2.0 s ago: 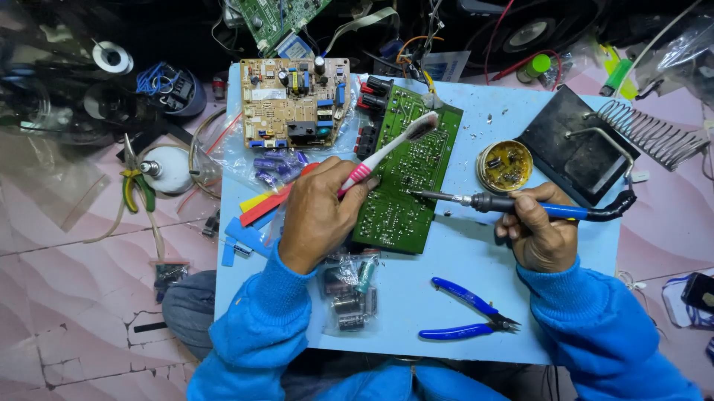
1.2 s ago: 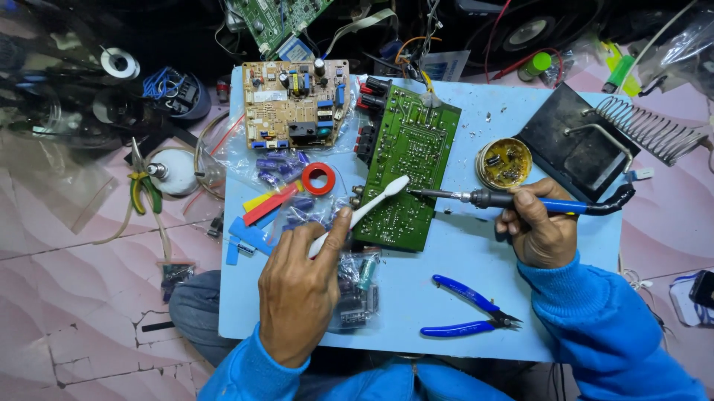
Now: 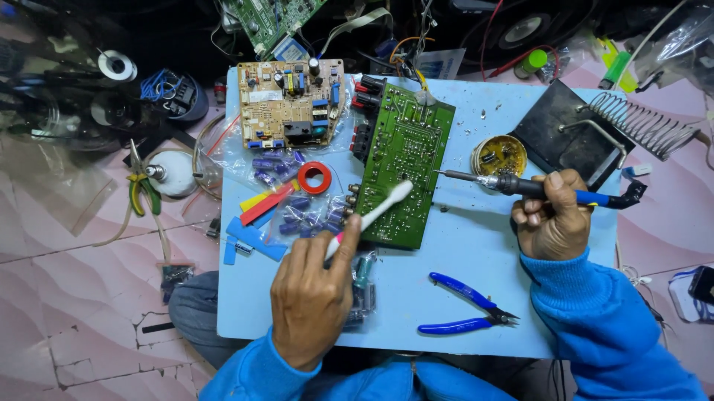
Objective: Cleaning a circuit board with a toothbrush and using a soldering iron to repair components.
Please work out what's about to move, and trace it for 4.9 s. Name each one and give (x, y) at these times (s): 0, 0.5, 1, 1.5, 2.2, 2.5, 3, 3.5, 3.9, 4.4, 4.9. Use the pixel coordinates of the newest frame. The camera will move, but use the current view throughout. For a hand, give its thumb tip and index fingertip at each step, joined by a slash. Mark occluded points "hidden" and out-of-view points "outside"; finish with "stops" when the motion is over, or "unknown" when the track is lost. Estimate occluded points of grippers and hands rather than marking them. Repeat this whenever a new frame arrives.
pink and white toothbrush: (359, 226) (362, 224) (371, 121) (385, 143) (372, 121) stops
blue and black soldering iron: (529, 188) (531, 187) (524, 191) (518, 192) (517, 193) (521, 199) stops
left hand: (342, 250)/(354, 214) (341, 253)/(357, 214) (365, 155)/(348, 168) (380, 173)/(365, 173) (372, 162)/(366, 172) (373, 163)/(364, 179) (374, 161)/(367, 176) stops
right hand: (561, 176)/(547, 183) (561, 173)/(546, 181) (553, 180)/(540, 186) (547, 181)/(534, 187) (542, 187)/(533, 184) (550, 194)/(539, 191) (547, 199)/(539, 194) (545, 198)/(535, 195) (542, 198)/(535, 196) (540, 198)/(532, 199) (547, 199)/(536, 198)

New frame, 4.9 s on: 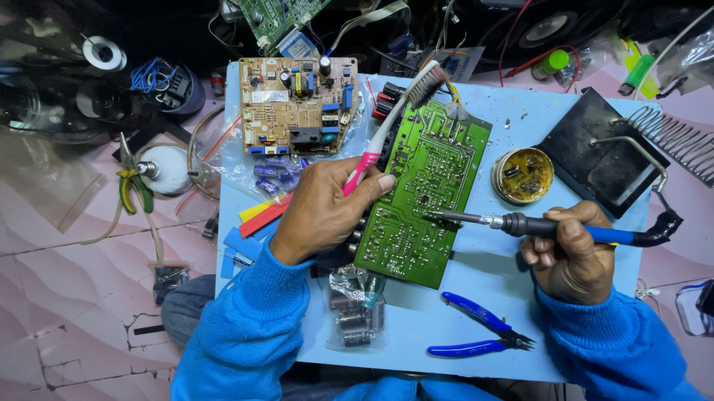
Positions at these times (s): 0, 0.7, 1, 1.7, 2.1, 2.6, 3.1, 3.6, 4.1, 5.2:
blue and black soldering iron: (538, 226) (544, 226) (642, 236) (627, 230) (622, 229) (619, 229) (613, 228) (615, 229) (615, 229) (548, 242)
right hand: (573, 226)/(560, 223) (579, 223)/(572, 230) (701, 242)/(688, 236) (643, 217)/(651, 230) (636, 214)/(640, 231) (617, 233)/(639, 229) (619, 219)/(629, 229) (601, 250)/(632, 233) (621, 223)/(634, 230) (578, 244)/(569, 236)

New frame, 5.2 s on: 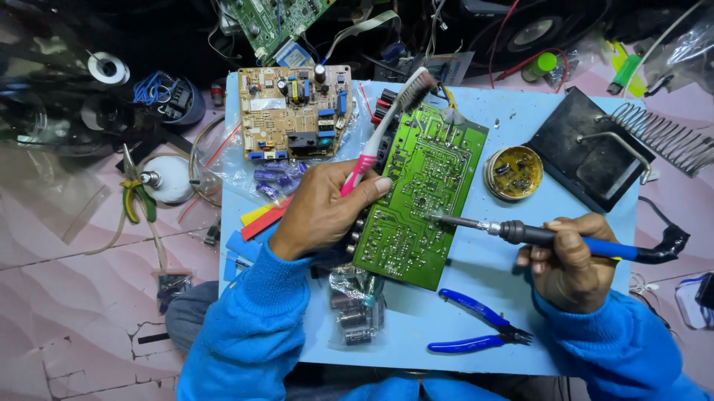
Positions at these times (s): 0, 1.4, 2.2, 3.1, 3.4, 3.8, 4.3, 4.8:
pink and white toothbrush: (378, 135) (383, 141) (386, 145) (384, 140) (387, 156) (442, 176) (439, 183) (431, 178)
blue and black soldering iron: (540, 236) (535, 229) (528, 230) (547, 224) (568, 210) (592, 198) (596, 196) (582, 203)
left hand: (385, 184)/(379, 199) (388, 188)/(381, 199) (390, 190)/(385, 197) (386, 186)/(381, 196) (385, 188)/(367, 192) (410, 193)/(418, 160) (414, 195)/(417, 165) (404, 201)/(402, 168)
right hand: (568, 237)/(559, 230) (569, 221)/(553, 225) (559, 223)/(544, 223) (584, 214)/(565, 220) (606, 197)/(593, 208) (630, 185)/(620, 198) (635, 182)/(618, 198) (618, 197)/(607, 199)

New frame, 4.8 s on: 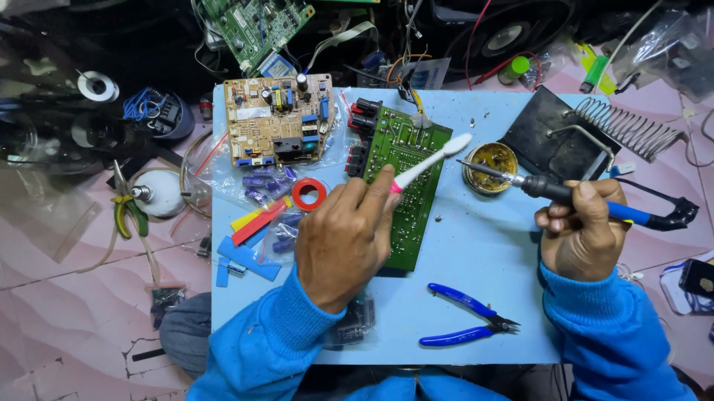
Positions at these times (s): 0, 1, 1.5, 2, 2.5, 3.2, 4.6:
pink and white toothbrush: (413, 174) (426, 185) (377, 149) (365, 153) (365, 146) (359, 139) (337, 175)
blue and black soldering iron: (559, 194) (564, 187) (566, 185) (546, 203) (537, 207) (536, 211) (552, 207)
left hand: (388, 197)/(385, 165) (399, 199)/(401, 172) (357, 171)/(354, 154) (372, 177)/(345, 191) (369, 186)/(361, 199) (369, 185)/(354, 210) (322, 221)/(316, 181)
right hand: (591, 186)/(581, 189) (604, 172)/(586, 185) (603, 169)/(589, 181) (587, 190)/(564, 196) (578, 197)/(555, 201) (579, 203)/(558, 205) (593, 196)/(584, 207)

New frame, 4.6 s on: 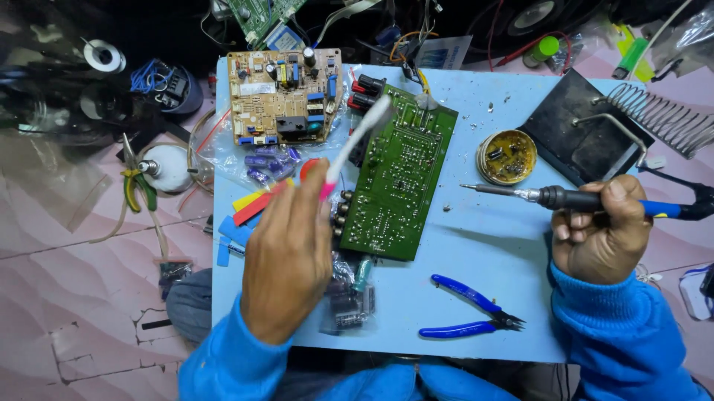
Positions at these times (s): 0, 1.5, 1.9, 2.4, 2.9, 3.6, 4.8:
pink and white toothbrush: (344, 156) (386, 264) (384, 290) (368, 272) (342, 169) (373, 101) (372, 99)
blue and black soldering iron: (573, 199) (561, 190) (561, 190) (559, 190) (557, 192) (526, 213) (515, 211)
long green circuit board: (399, 173) (399, 173) (399, 173) (399, 173) (399, 173) (406, 172) (419, 166)
left hand: (325, 204)/(321, 161) (358, 300)/(381, 261) (368, 317)/(382, 282) (342, 306)/(361, 273) (346, 205)/(331, 200) (388, 142)/(356, 121) (391, 147)/(383, 128)
right hand: (621, 189)/(610, 200) (607, 177)/(586, 186) (607, 175)/(585, 187) (605, 177)/(584, 186) (600, 179)/(579, 188) (564, 205)/(546, 206) (550, 205)/(534, 205)

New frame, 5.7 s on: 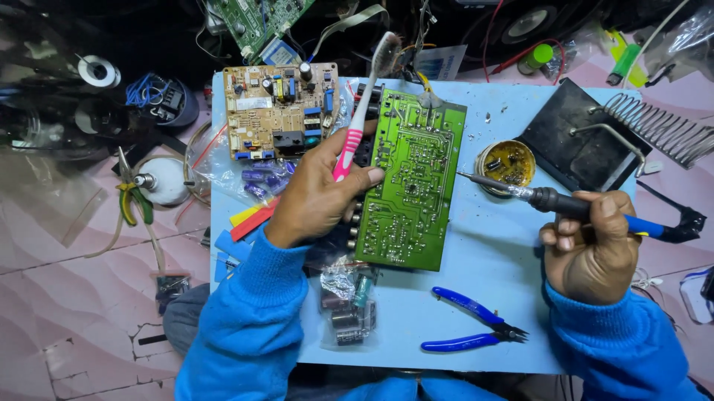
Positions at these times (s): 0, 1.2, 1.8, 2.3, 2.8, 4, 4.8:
pink and white toothbrush: (359, 115) (371, 121) (370, 118) (371, 120) (372, 120) (370, 119) (380, 120)
blue and black soldering iron: (564, 206) (556, 216) (550, 215) (547, 216) (545, 216) (539, 228) (536, 228)
right hand: (613, 201)/(590, 203) (598, 205)/(579, 216) (591, 205)/(577, 214) (588, 206)/(574, 214) (586, 204)/(570, 213) (568, 238)/(570, 224) (561, 232)/(563, 221)

